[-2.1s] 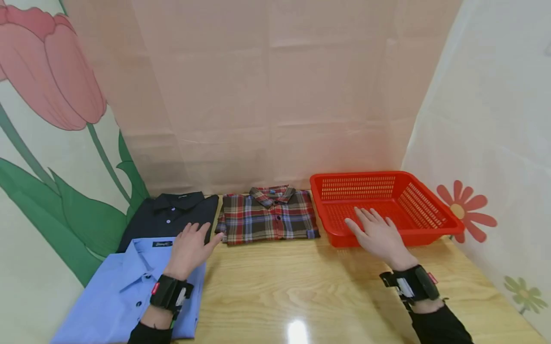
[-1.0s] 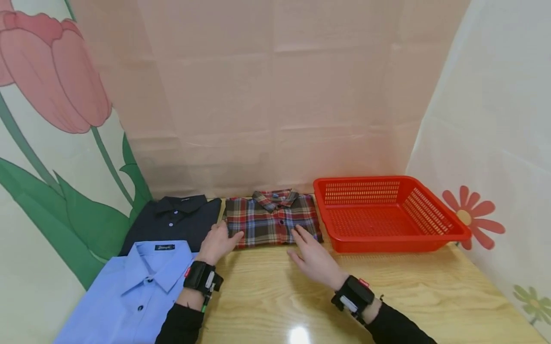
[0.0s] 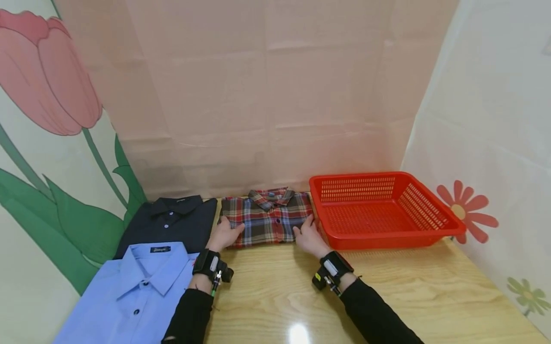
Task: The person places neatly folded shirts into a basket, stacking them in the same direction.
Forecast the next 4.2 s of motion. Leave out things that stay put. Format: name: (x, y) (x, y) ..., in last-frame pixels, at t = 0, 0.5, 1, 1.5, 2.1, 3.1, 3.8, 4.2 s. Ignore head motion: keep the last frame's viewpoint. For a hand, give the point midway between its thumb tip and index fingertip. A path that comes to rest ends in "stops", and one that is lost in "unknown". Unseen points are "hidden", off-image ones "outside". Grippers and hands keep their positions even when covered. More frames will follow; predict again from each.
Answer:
red plaid shirt: (268, 219) (267, 220) (263, 227) (260, 226) (262, 218) (297, 209) (319, 199) (342, 189)
left hand: (246, 220) (245, 220) (245, 218) (249, 217) (249, 209) (274, 195) (298, 186) (313, 184)
right hand: (319, 221) (317, 222) (303, 226) (299, 220) (302, 212) (335, 210) (366, 195) (393, 185)

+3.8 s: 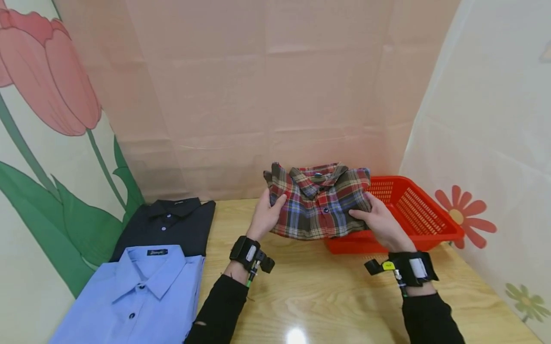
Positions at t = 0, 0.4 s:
red plaid shirt: (318, 203) (340, 193)
left hand: (297, 189) (312, 188)
right hand: (365, 198) (391, 189)

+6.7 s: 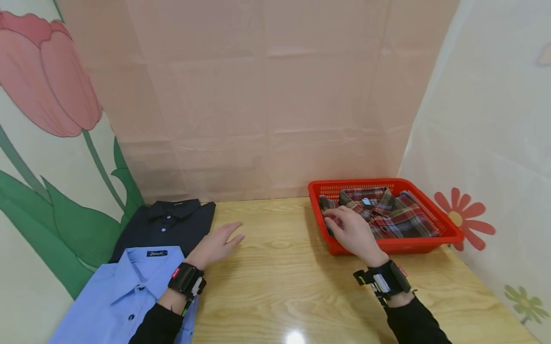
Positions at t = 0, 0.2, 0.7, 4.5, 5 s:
light blue shirt: (128, 303) (128, 303) (128, 303) (150, 297) (157, 292)
left hand: (257, 229) (242, 232) (213, 241) unknown
right hand: (338, 218) (328, 226) (304, 243) (197, 271) (200, 267)

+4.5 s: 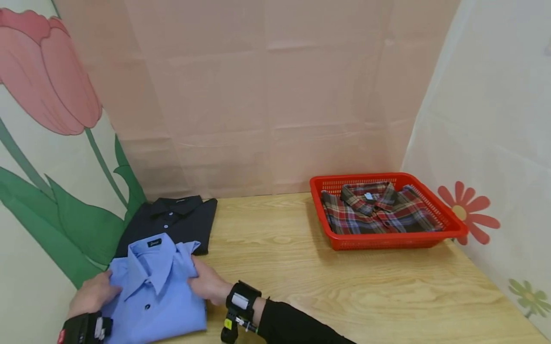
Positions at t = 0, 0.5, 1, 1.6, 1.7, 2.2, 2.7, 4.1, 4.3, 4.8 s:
light blue shirt: (153, 293) (160, 289) (166, 273) (190, 245) (194, 242) (213, 231) (240, 221) (285, 205) (296, 203) hidden
right hand: (199, 267) (202, 264) (214, 243) (232, 231) (234, 232) (259, 223) (287, 209) (338, 199) (348, 196) unknown

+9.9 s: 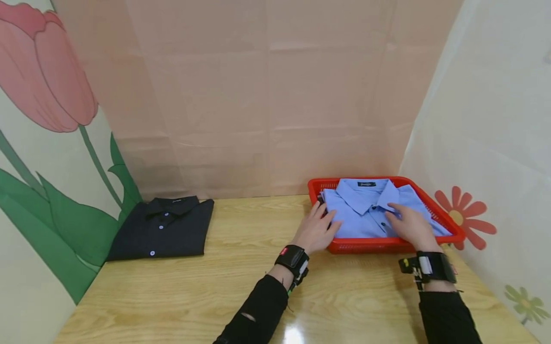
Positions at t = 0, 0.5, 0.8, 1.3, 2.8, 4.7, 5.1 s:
left hand: (353, 216) (347, 216) (338, 216) (308, 217) (238, 230) (183, 235) (147, 243)
right hand: (401, 209) (396, 208) (388, 207) (381, 206) (342, 216) (240, 249) (229, 248)

